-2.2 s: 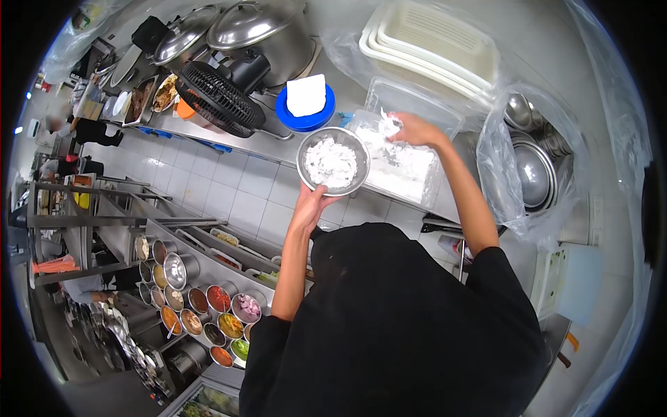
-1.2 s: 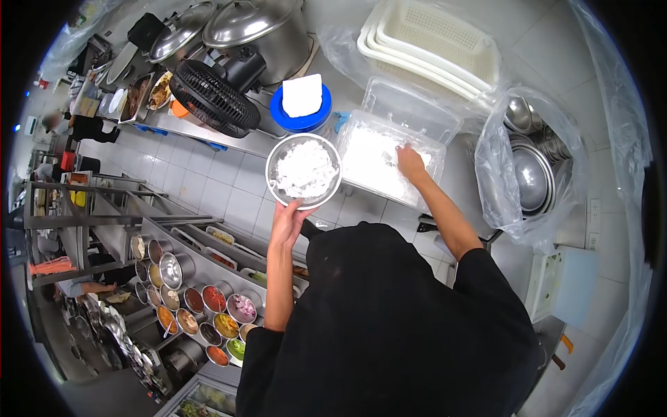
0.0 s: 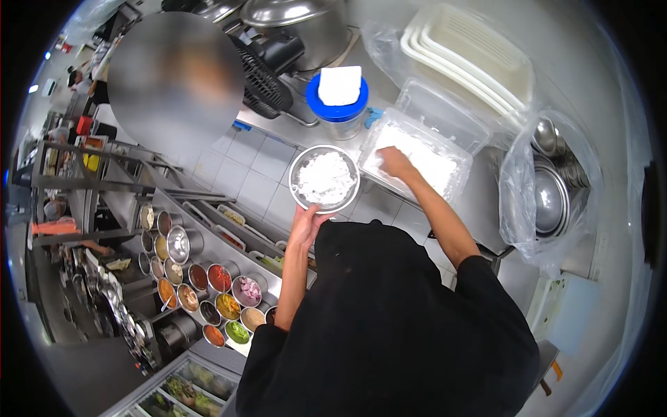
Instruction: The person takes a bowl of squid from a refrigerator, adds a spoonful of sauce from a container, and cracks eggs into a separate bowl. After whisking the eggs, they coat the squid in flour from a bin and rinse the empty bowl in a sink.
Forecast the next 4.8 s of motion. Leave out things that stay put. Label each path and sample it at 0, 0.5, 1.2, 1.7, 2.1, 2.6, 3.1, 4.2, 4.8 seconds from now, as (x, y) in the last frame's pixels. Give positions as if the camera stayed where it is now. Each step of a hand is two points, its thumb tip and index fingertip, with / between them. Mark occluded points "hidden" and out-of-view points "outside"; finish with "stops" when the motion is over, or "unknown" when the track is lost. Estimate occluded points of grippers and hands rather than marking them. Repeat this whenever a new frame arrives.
steel bowl of flour-coated squid: (324, 179) (280, 180) (159, 165) (128, 144) (106, 128) (94, 105) (82, 110) (81, 136) (77, 152)
left hand: (319, 205)/(314, 187) (278, 199)/(278, 186) (172, 178)/(169, 176) (134, 152)/(135, 154) (112, 135)/(112, 137) (99, 109)/(99, 110) (85, 112)/(85, 116) (83, 177)/(86, 178) (80, 148)/(81, 148)
right hand: (382, 166)/(379, 154) (292, 171)/(281, 151) (155, 160)/(152, 155) (117, 127)/(117, 126) (100, 116)/(101, 116) (98, 89)/(98, 90) (90, 101)/(92, 102) (83, 132)/(85, 133) (82, 149)/(84, 148)

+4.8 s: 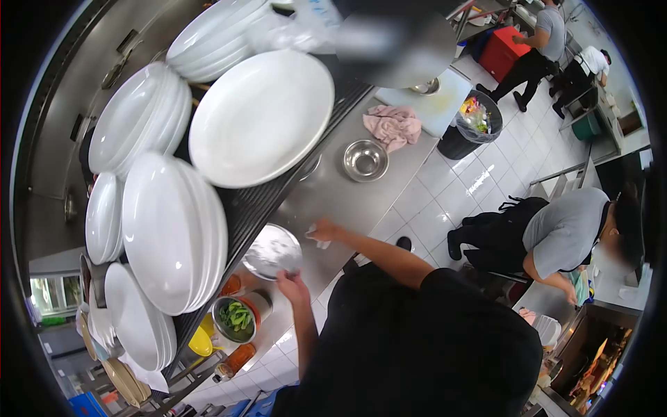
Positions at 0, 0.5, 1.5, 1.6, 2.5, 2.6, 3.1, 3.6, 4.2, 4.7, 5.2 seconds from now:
steel bowl of flour-coated squid: (272, 251) (321, 228) (321, 228) (321, 228) (321, 228) (321, 228) (321, 228) hidden hidden hidden hidden
empty steel mixing bowl: hidden hidden (377, 146) (384, 170) (420, 179) (415, 190) (349, 325) (298, 401) outside outside outside
left hand: (280, 270)/(281, 266) (352, 233)/(353, 234) (387, 160)/(378, 160) (392, 185)/(390, 180) (417, 194)/(412, 195) (413, 209)/(410, 208) (348, 347)/(340, 337) (303, 415)/(296, 406) outside outside outside
right hand: (307, 233)/(313, 236) (446, 150)/(442, 149) (474, 145)/(466, 140) (465, 133)/(457, 135) (447, 119)/(438, 125) (438, 124)/(428, 131) (343, 351)/(337, 354) outside outside outside outside

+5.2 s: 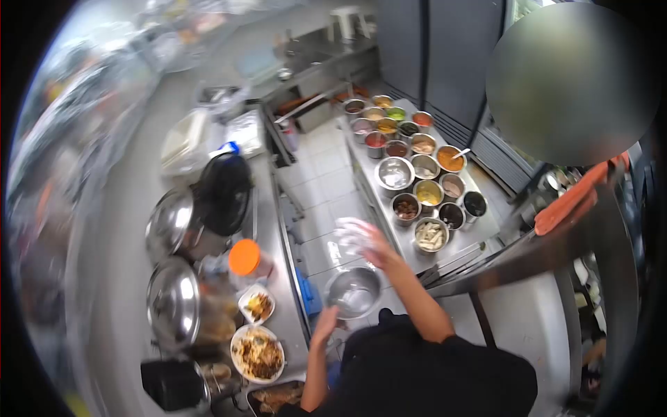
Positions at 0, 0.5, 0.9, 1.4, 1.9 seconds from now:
empty steel mixing bowl: (353, 293) (291, 157) (290, 97) (262, 74) (272, 55)
left hand: (335, 307)/(342, 317) (279, 165)/(284, 173) (284, 104)/(287, 108) (259, 77)/(262, 79) (269, 56)/(273, 58)
right hand: (352, 229)/(339, 223) (282, 114)/(277, 117) (334, 70)/(332, 71) (298, 48)/(297, 49) (298, 53)/(298, 54)

